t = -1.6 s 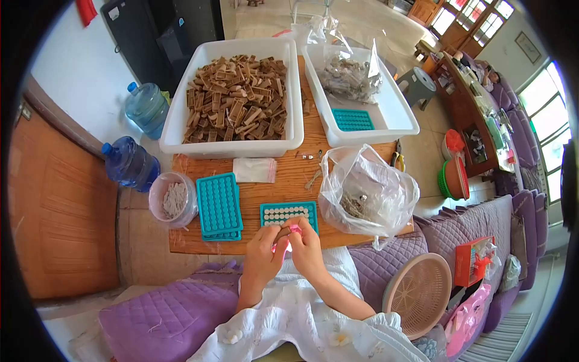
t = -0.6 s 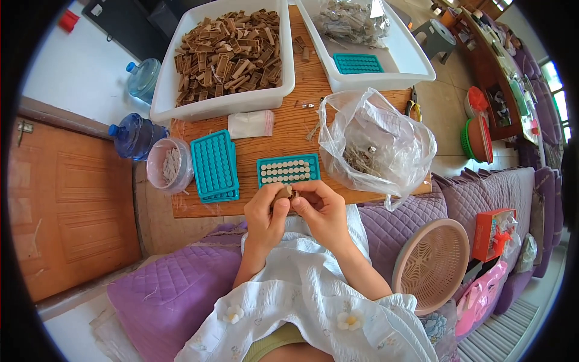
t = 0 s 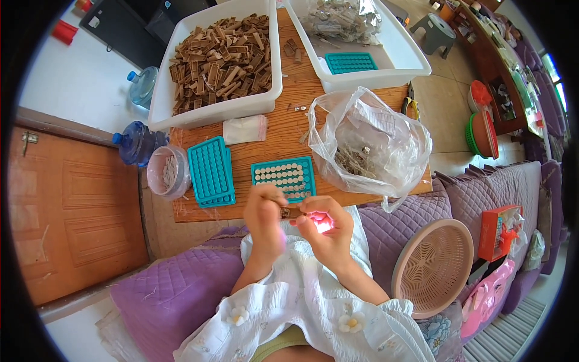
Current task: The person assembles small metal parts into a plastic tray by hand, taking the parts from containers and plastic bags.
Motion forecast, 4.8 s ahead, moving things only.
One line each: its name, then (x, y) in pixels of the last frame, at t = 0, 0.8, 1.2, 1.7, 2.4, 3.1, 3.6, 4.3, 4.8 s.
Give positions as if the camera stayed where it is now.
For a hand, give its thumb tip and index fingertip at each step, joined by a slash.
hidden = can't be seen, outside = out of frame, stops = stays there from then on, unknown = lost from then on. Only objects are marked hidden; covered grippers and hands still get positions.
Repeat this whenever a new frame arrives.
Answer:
brown plastic battery case: (291, 214) (293, 196) (277, 204) (264, 207) (253, 200) (257, 206) (260, 201) (258, 204) (250, 195)
brown plastic case lid: (275, 176) (274, 153) stops
LED wire string with small circuit board: (318, 221) (326, 220) (310, 224) (291, 229) (285, 226) hidden hidden hidden hidden
left hand: (287, 204)/(284, 198) (279, 205)/(301, 166) (247, 212)/(279, 188) (237, 217)/(264, 187) (231, 202)/(254, 180) (241, 205)/(252, 184) (247, 197)/(257, 178) (242, 198)/(256, 181) (234, 194)/(249, 174)
right hand: (298, 218)/(304, 210) (301, 213)/(314, 204) (290, 222)/(298, 213) (292, 219)/(297, 208) (284, 206)/(281, 188) (253, 204)/(245, 180) (257, 194)/(250, 175) (256, 196)/(250, 179) (264, 183)/(259, 175)

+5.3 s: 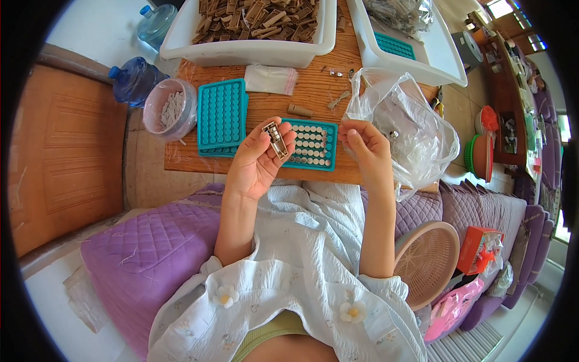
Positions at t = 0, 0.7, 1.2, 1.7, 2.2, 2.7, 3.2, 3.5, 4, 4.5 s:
brown plastic battery case: (276, 140) (288, 138) (266, 126) (247, 126) (304, 138) (325, 141) (317, 127) (312, 128) (308, 128) (304, 128)
translucent plastic carrier bag of wired parts: (404, 131) (423, 142) stops
LED wire string with small circuit board: hidden hidden (289, 133) (274, 121) (324, 137) (325, 143) (327, 150) (328, 141) (323, 170) hidden
left hand: (263, 133)/(275, 118) (274, 129)/(289, 115) (247, 118)/(269, 101) (221, 119)/(247, 98) (293, 128)/(309, 116) (320, 134)/(334, 122) (304, 124)/(316, 103) (303, 126)/(310, 104) (291, 123)/(305, 105) (290, 125)/(302, 107)
right hand: (350, 131)/(344, 125) (373, 137)/(381, 124) (367, 143)/(370, 132) (358, 146)/(358, 137) (319, 140)/(322, 116) (333, 139)/(321, 123) (329, 155)/(329, 133) (325, 148)/(328, 135) (319, 148)/(313, 140) (347, 147)/(344, 137)

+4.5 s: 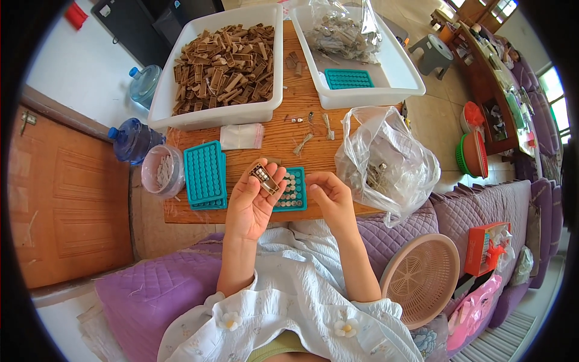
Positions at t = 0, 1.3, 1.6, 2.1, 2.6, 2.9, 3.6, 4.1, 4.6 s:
brown plastic battery case: (265, 179) (271, 183) (281, 186) (282, 184) (284, 181) (285, 175) (286, 178) (287, 179) (270, 171)
LED wire string with small circuit board: hidden hidden (286, 182) (287, 180) (289, 177) (289, 176) (291, 172) (292, 173) (300, 168)
left hand: (252, 179)/(262, 161) (265, 175)/(274, 164) (284, 186)/(290, 177) (284, 182)/(292, 175) (286, 179)/(293, 173) (286, 166)/(292, 162) (288, 173)/(294, 169) (288, 173)/(294, 169) (266, 165)/(273, 157)
right hand: (311, 186)/(308, 178) (280, 188)/(279, 165) (289, 190)/(289, 177) (289, 186)/(291, 176) (291, 183)/(292, 172) (293, 172)/(291, 158) (296, 179)/(295, 167) (296, 179)/(294, 165) (310, 174)/(308, 161)

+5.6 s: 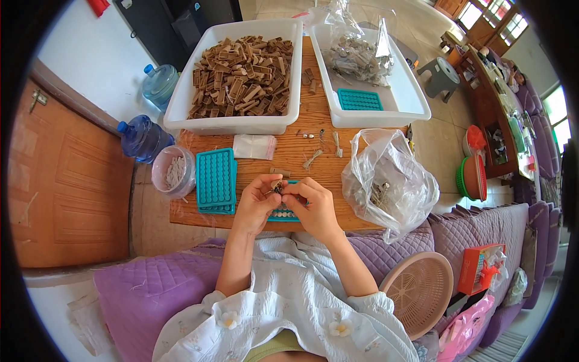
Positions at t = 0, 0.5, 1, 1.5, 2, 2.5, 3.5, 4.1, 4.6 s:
brown plastic battery case: (276, 189) (280, 198) (257, 199) (260, 203) hidden hidden hidden hidden hidden
LED wire string with small circuit board: (280, 188) (288, 197) (343, 173) (349, 174) (353, 184) (347, 187) (375, 187) hidden hidden
LED wire string with green circuit board: hidden hidden hidden hidden hidden hidden hidden (424, 163) (395, 156)
small silver wire bundle: (313, 158) (313, 158) (313, 158) (313, 158) (313, 158) (342, 136) hidden (318, 117) (318, 117)
left hand: (279, 196)/(278, 176) (283, 201)/(280, 185) (254, 191)/(261, 184) (257, 195)/(262, 196) (315, 163)/(308, 136) (331, 143)/(328, 123) (323, 119)/(309, 107) (369, 190)/(369, 170) (356, 185)/(353, 171)
right hand: (288, 199)/(288, 191) (292, 205)/(295, 204) (359, 185)/(360, 187) (373, 183)/(372, 183) (375, 188)/(375, 188) (363, 197)/(365, 198) (382, 185)/(385, 182) (422, 170)/(426, 168) (406, 154)/(409, 147)

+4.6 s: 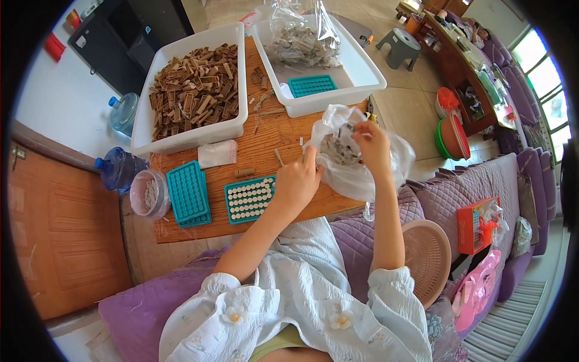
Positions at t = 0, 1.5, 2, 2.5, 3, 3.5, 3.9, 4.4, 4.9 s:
brown plastic battery case: hidden hidden hidden (300, 177) (272, 192) (257, 190) (252, 198) (242, 197) (228, 203)
translucent plastic carrier bag of wired parts: (358, 156) (344, 161) (342, 159) (348, 158) stops
LED wire string with green circuit board: (353, 131) (378, 123) (384, 117) (320, 171) (286, 193) (262, 192) (266, 204) (261, 201) (244, 203)
left hand: (320, 170)/(313, 156) (312, 187)/(301, 169) (322, 196)/(310, 169) (305, 186)/(299, 154) (286, 213)/(267, 174) (255, 202)/(256, 173) (249, 203)/(246, 178) (233, 199)/(233, 175) (217, 205)/(222, 186)
right hand: (364, 127)/(366, 119) (380, 130)/(385, 127) (384, 123)/(388, 120) (331, 180)/(331, 174) (295, 201)/(298, 195) (276, 209)/(266, 199) (273, 208)/(276, 188) (263, 204)/(263, 181) (255, 208)/(246, 186)

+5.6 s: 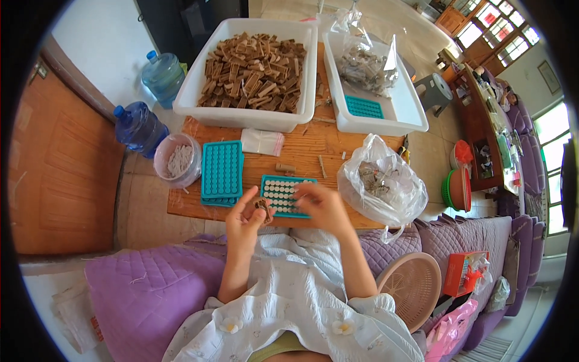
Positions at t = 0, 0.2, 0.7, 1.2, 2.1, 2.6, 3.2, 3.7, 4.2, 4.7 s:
brown plastic battery case: (263, 210) (262, 208) (272, 215) (272, 212) (271, 217) (274, 217) (272, 218) (275, 218) (287, 225) (269, 216)
left hand: (264, 209)/(257, 191) (261, 206)/(260, 189) (273, 216)/(274, 198) (276, 219)/(272, 199) (272, 215)/(277, 203) (276, 218)/(278, 203) (272, 216)/(277, 204) (275, 217)/(279, 202) (291, 228)/(293, 215) (269, 213)/(274, 205)
right hand: (300, 202)/(298, 189) (324, 184)/(324, 175) (298, 203)/(301, 195) (286, 226)/(295, 236) (317, 183)/(315, 176) (285, 213)/(284, 208) (312, 183)/(311, 178) (285, 215)/(285, 203) (296, 220)/(286, 204) (269, 83)/(262, 79)

